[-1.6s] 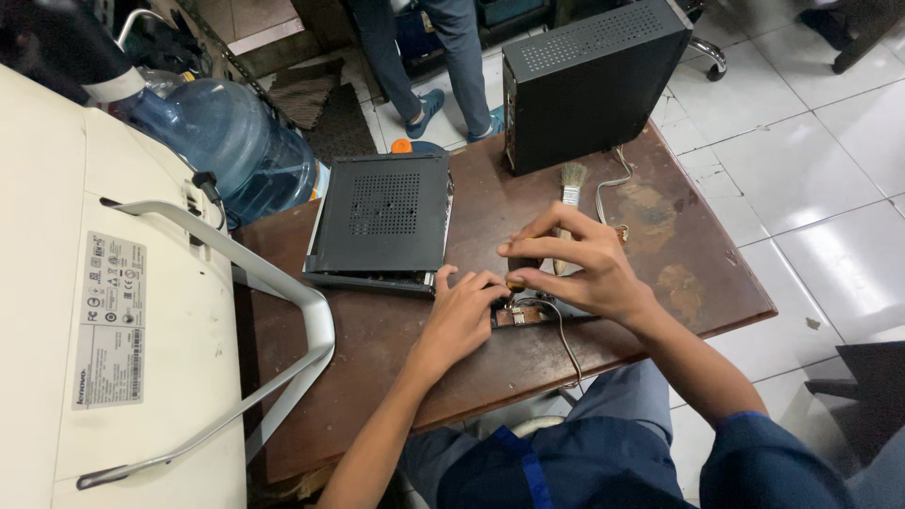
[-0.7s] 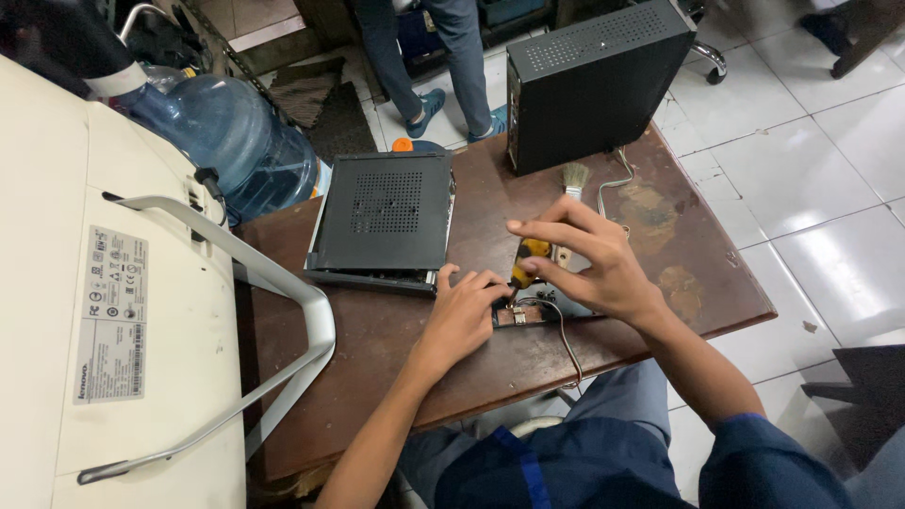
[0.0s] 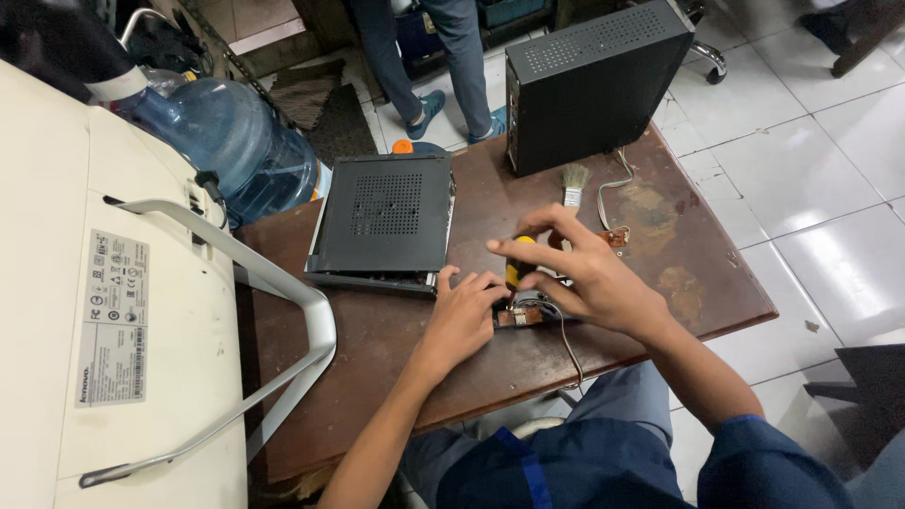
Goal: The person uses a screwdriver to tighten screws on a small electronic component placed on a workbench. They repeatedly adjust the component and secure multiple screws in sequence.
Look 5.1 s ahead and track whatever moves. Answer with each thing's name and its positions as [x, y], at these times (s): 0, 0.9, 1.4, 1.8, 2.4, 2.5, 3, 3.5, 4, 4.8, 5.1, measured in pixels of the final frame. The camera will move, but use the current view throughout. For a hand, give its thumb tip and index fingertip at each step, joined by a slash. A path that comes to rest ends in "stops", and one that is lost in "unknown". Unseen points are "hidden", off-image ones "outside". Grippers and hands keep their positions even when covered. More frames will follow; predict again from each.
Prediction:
yellow and black screwdriver: [519, 263] [524, 277] [527, 271] [520, 274] [522, 283] [523, 277] [539, 274] [581, 276] [718, 260] [638, 246] [637, 259]
black plastic panel with circuit board and cable: [544, 307] [546, 305] [546, 305] [546, 307] [553, 321] [556, 324] [555, 321] [555, 308] [562, 303] [556, 305] [553, 307]
left hand: [484, 310]/[509, 302] [484, 308]/[510, 299] [484, 307]/[511, 299] [486, 309]/[509, 301] [490, 308]/[506, 308] [494, 309]/[512, 307] [509, 339]/[518, 302] [513, 340]/[519, 303] [520, 335]/[516, 308] [513, 343]/[511, 314] [514, 345]/[514, 309]
right hand: [518, 279]/[496, 248] [522, 290]/[511, 267] [538, 264]/[519, 254] [529, 280]/[502, 259] [519, 287]/[509, 274] [521, 276]/[507, 264] [532, 287]/[523, 258] [584, 286]/[593, 246] [738, 249]/[742, 205] [628, 266]/[628, 236] [622, 281]/[616, 246]

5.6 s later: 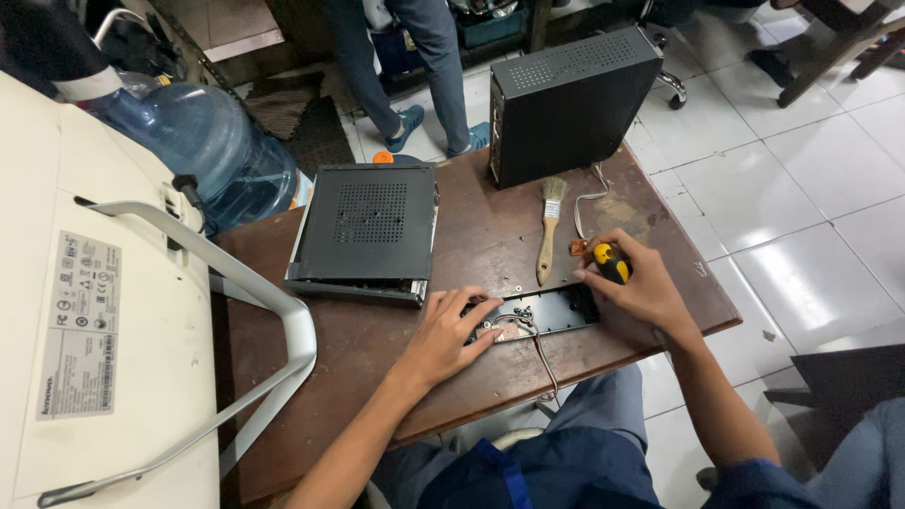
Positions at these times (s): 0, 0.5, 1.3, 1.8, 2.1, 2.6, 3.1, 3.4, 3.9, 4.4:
yellow and black screwdriver: [611, 263] [617, 258] [524, 275] [539, 302] [532, 307] [520, 315] [516, 315] [517, 309] stops
black plastic panel with circuit board and cable: [534, 314] [534, 318] [533, 323] [522, 328] stops
left hand: [499, 335]/[500, 305] [498, 339]/[507, 327] [495, 334]/[500, 328] [494, 332]/[499, 329] [488, 339]/[502, 338] [494, 337]/[500, 334] [489, 336]/[503, 333] [490, 337]/[503, 335] [503, 331]/[500, 324] [496, 338]/[489, 335]
right hand: [577, 274]/[588, 247] [604, 280]/[602, 248] [520, 292]/[515, 270] [518, 329]/[514, 309] [516, 330]/[511, 313] [508, 330]/[489, 303] [511, 334]/[486, 307] [506, 331]/[490, 307] [498, 332]/[487, 311] [502, 329]/[484, 301]

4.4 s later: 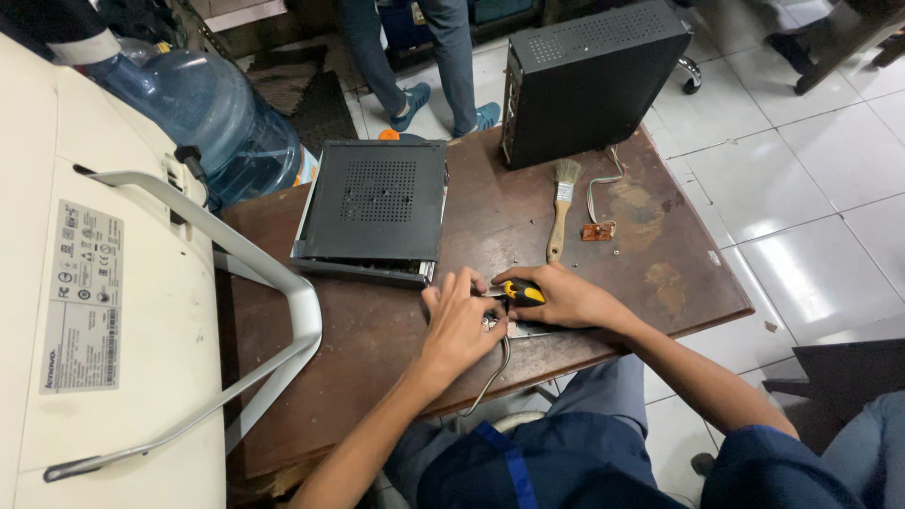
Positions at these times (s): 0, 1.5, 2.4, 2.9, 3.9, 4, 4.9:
yellow and black screwdriver: [523, 293] [525, 291] [633, 268] [621, 262] [582, 271] [577, 273] [530, 303]
right hand: [512, 314]/[494, 286] [506, 311]/[492, 284] [669, 280]/[653, 240] [652, 265]/[628, 233] [603, 287]/[589, 249] [589, 294]/[587, 244] [518, 333]/[508, 315]

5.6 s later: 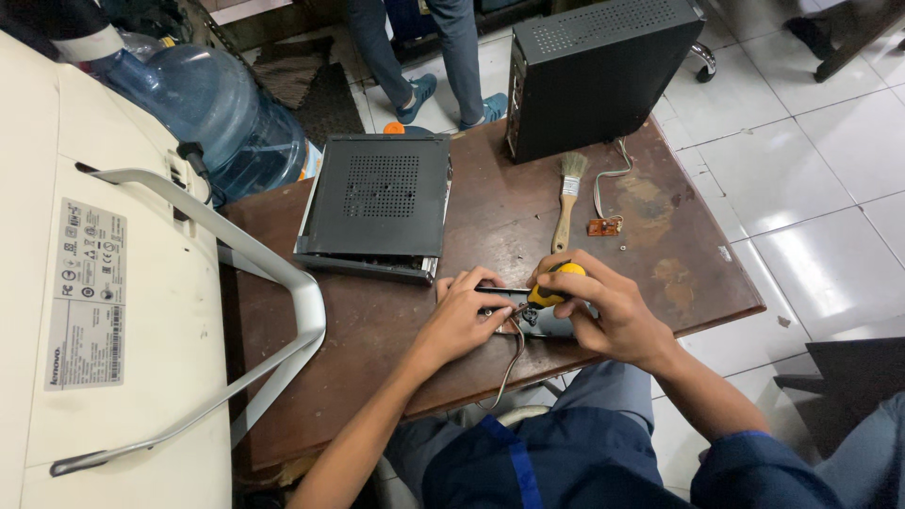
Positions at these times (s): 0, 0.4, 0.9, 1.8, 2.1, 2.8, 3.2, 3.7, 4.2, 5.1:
yellow and black screwdriver: [553, 287] [562, 287] [558, 297] [623, 284] [575, 303] [528, 309] [523, 309] [522, 293] [520, 288] [518, 285]
right hand: [555, 291]/[538, 280] [564, 288]/[549, 274] [563, 305]/[543, 298] [647, 296]/[645, 260] [559, 322]/[554, 284] [536, 324]/[508, 297] [535, 324]/[509, 300] [515, 315]/[510, 300] [516, 316]/[501, 283] [517, 309]/[493, 278]

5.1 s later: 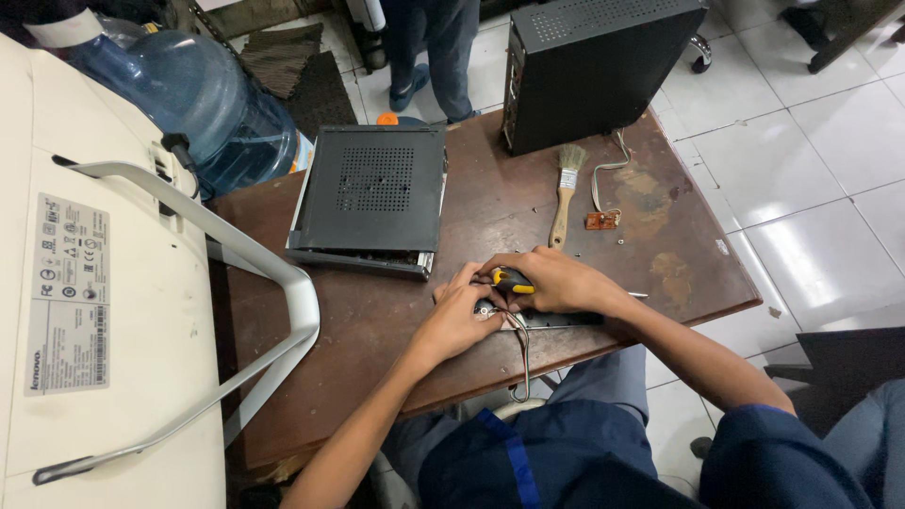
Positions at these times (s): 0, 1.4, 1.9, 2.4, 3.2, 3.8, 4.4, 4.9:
yellow and black screwdriver: [515, 281] [520, 275] [621, 246] [614, 250] [551, 277] [534, 288] [536, 277] [536, 270]
right hand: [514, 305]/[489, 274] [516, 292]/[495, 268] [582, 261]/[583, 224] [640, 256]/[624, 222] [579, 285]/[556, 253] [564, 296]/[518, 274] [555, 270]/[519, 260] [560, 273]/[521, 258]

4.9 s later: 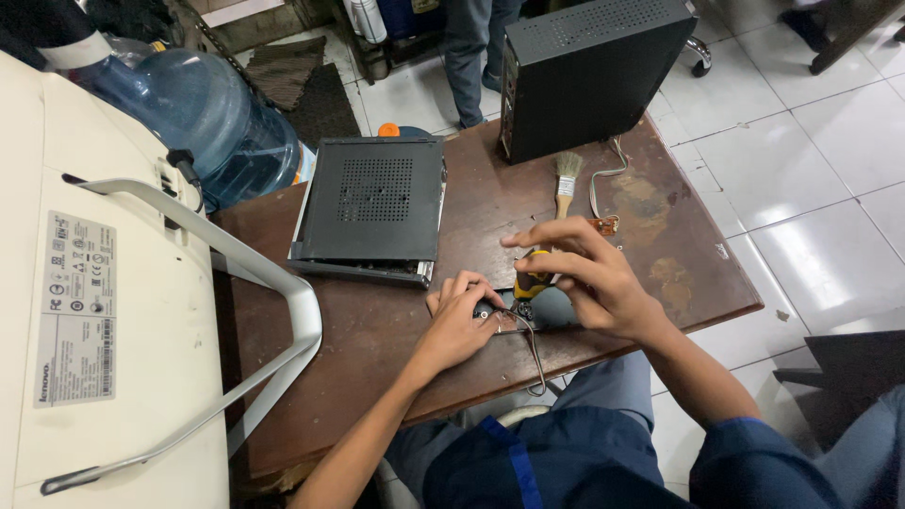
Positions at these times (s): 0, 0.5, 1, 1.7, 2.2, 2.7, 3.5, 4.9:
yellow and black screwdriver: [532, 277] [534, 279] [537, 279] [530, 287] [524, 263] [519, 235] [519, 233] [517, 221]
black plastic panel with circuit board and cable: [542, 310] [542, 309] [542, 308] [542, 309] [541, 308] [540, 282] stops
left hand: [499, 320]/[499, 307] [498, 322]/[498, 309] [499, 322]/[499, 309] [501, 321]/[500, 309] [508, 343]/[506, 305] [507, 321]/[495, 280] [509, 318]/[501, 271] [510, 313]/[500, 275]
right hand: [555, 280]/[517, 266] [560, 293]/[522, 260] [562, 292]/[530, 264] [551, 286]/[516, 281] [523, 298]/[526, 254] [515, 257]/[496, 242] [504, 249]/[515, 234] [566, 217]/[495, 204]

